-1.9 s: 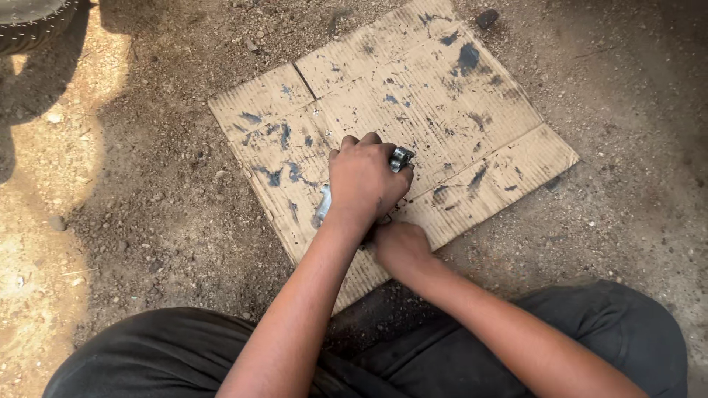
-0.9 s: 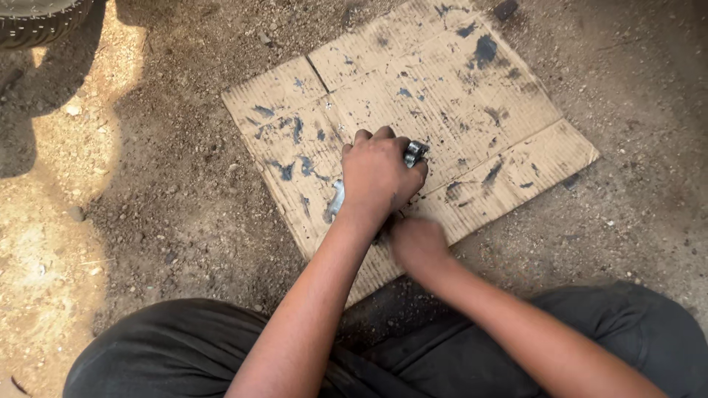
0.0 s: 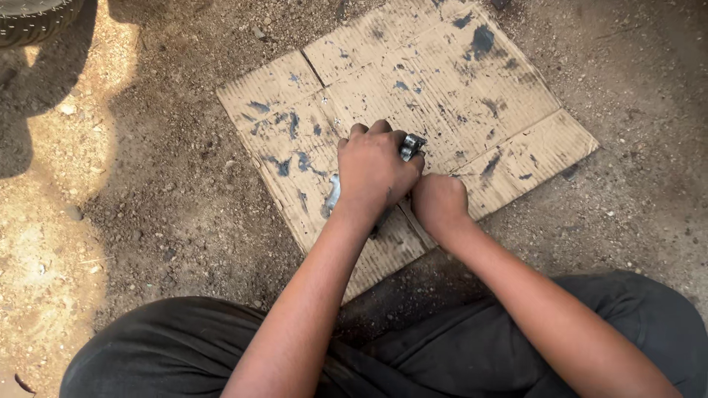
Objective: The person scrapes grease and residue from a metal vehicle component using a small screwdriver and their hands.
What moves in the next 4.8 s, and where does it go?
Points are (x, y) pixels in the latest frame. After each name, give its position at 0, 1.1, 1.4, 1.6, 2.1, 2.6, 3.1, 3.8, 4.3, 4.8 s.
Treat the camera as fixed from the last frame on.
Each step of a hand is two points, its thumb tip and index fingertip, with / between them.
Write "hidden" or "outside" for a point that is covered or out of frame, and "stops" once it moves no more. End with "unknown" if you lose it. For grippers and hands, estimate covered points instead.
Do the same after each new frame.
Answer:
small flat metal scraping tool: hidden hidden hidden (407, 196) (423, 178) hidden hidden hidden hidden hidden
left hand: (417, 164)/(402, 151) (420, 162)/(404, 149) (417, 158)/(397, 145) (399, 139)/(375, 130) (397, 135)/(373, 129) (418, 156)/(402, 144) (414, 155)/(397, 143) (413, 155)/(393, 143) (415, 156)/(396, 143) (408, 151)/(393, 137)
right hand: (426, 194)/(427, 204) (421, 195)/(426, 200) (389, 229)/(402, 233) (411, 202)/(412, 208) (444, 189)/(430, 163) (426, 192)/(435, 202) (422, 195)/(424, 194) (424, 187)/(428, 195) (391, 225)/(402, 228) (418, 179)/(419, 183)

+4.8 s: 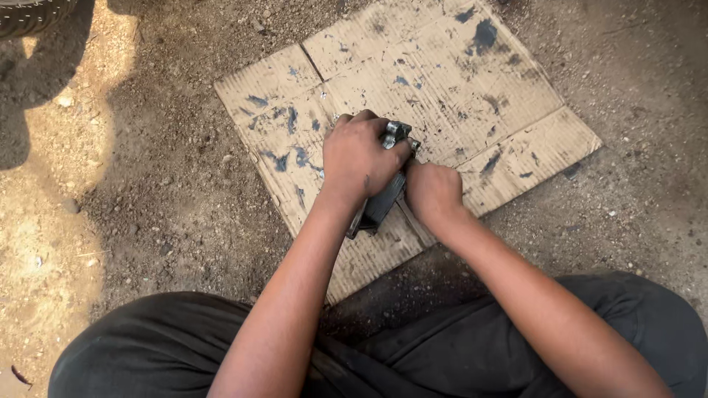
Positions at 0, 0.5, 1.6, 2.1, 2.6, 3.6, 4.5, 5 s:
greasy metal engine cover: (375, 181) (370, 187) (370, 189) (377, 185) (376, 186) (366, 183) (370, 141) (352, 164)
small flat metal scraping tool: hidden hidden hidden hidden hidden (430, 170) (446, 147) (400, 172)
left hand: (403, 152)/(388, 138) (409, 159)/(390, 147) (405, 164)/(390, 147) (409, 162)/(394, 148) (406, 159)/(389, 148) (392, 147)/(367, 143) (367, 113)/(356, 97) (359, 167)/(335, 105)
right hand: (414, 180)/(415, 184) (381, 233)/(384, 235) (405, 196)/(409, 201) (387, 220)/(389, 225) (423, 201)/(429, 206) (444, 180)/(450, 185) (456, 158)/(457, 175) (413, 184)/(417, 181)

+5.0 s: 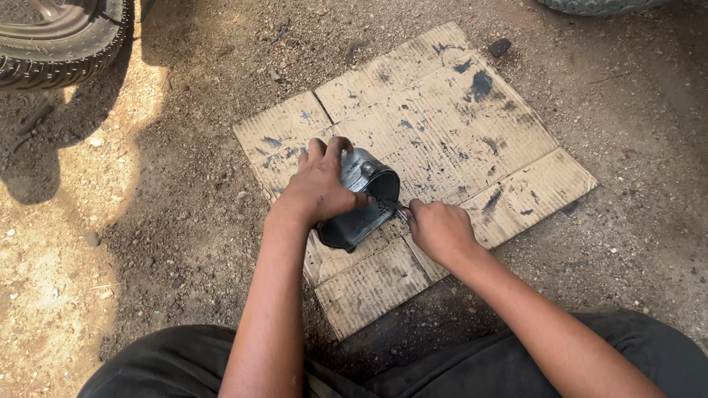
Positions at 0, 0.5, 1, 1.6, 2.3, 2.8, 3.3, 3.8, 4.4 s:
greasy metal engine cover: (357, 200) (362, 209) (361, 211) (365, 211) (363, 212) (360, 211) (361, 208) (364, 214) (362, 214)
small flat metal scraping tool: (402, 208) (388, 235) hidden hidden (400, 221) (398, 215) (396, 210) (396, 213) (396, 217)
left hand: (364, 203)/(343, 147) (385, 193)/(341, 146) (381, 197)/(341, 149) (381, 197)/(342, 150) (380, 198)/(343, 151) (377, 197)/(341, 148) (378, 197)/(342, 151) (380, 200)/(350, 153) (383, 200)/(349, 156)
right hand: (414, 219)/(418, 216) (408, 246)/(409, 243) (400, 267)/(400, 265) (410, 244)/(414, 248) (412, 235)/(416, 239) (386, 273)/(388, 272) (406, 234)/(410, 238) (401, 245)/(404, 246) (404, 238)/(406, 243)

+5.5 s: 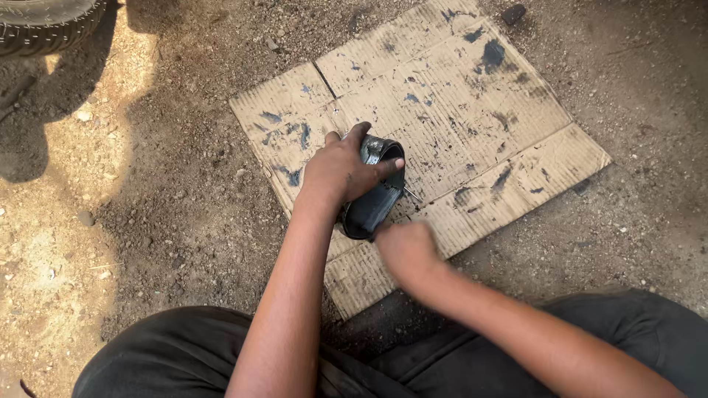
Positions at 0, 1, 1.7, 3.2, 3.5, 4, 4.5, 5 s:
greasy metal engine cover: (368, 188) (370, 195) (371, 204) (368, 189) (387, 209) stops
left hand: (402, 167)/(362, 122) (401, 174)/(362, 130) (396, 180)/(363, 138) (364, 179)/(353, 122) (383, 208)/(396, 146) (403, 204)/(399, 149) (419, 214)/(415, 155) (419, 207)/(406, 151)
right hand: (401, 251)/(405, 248) (411, 243)/(417, 246) (418, 209)/(430, 216) (436, 223)/(434, 220) (429, 211)/(429, 208) (428, 209)/(433, 217) (428, 231)/(426, 230) (400, 258)/(405, 255)

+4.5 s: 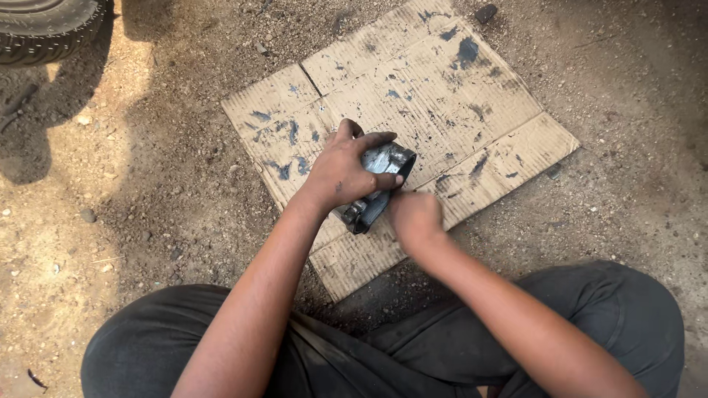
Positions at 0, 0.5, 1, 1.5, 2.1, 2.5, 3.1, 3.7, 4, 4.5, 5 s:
right hand: (408, 212)/(407, 212) (384, 238)/(388, 236) (406, 213)/(413, 220) (397, 224)/(400, 224) (404, 206)/(408, 207) (400, 222)/(404, 229) (404, 209)/(409, 215) (396, 213)/(402, 219) (391, 220)/(393, 222) (398, 220)/(402, 221) (386, 223)/(393, 219)

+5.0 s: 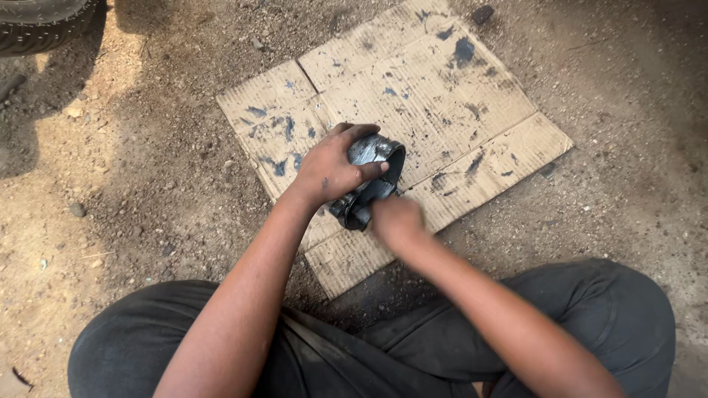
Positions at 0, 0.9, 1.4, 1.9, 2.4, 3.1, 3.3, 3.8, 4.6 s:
right hand: (380, 215)/(388, 211) (377, 226)/(383, 228) (396, 203)/(398, 210) (382, 219)/(384, 223) (391, 196)/(392, 205) (387, 208)/(388, 214) (387, 203)/(390, 203) (381, 221)/(384, 218) (394, 201)/(395, 206)

